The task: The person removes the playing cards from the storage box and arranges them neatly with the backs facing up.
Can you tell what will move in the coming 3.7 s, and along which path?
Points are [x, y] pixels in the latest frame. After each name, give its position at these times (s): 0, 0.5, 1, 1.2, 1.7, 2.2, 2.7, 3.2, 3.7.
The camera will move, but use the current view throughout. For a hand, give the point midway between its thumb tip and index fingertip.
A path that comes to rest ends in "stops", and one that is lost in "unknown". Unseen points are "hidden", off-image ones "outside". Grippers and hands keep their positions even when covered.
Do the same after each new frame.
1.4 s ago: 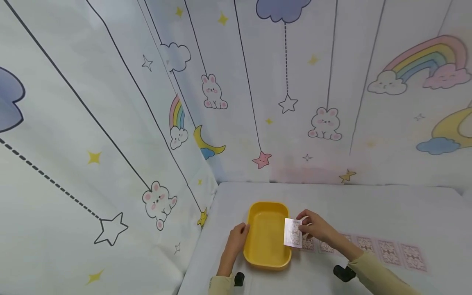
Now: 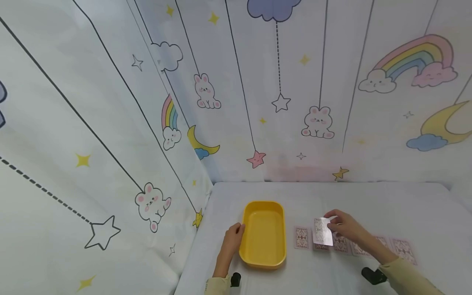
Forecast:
pink-backed playing card: [322, 232] [332, 231] [341, 232] [344, 233] [355, 236] [362, 238] [369, 241] [378, 245] [396, 249]
right hand: [329, 223] [338, 221] [347, 222] [350, 223] [362, 225] [369, 227] [375, 229] [385, 234] [403, 239]

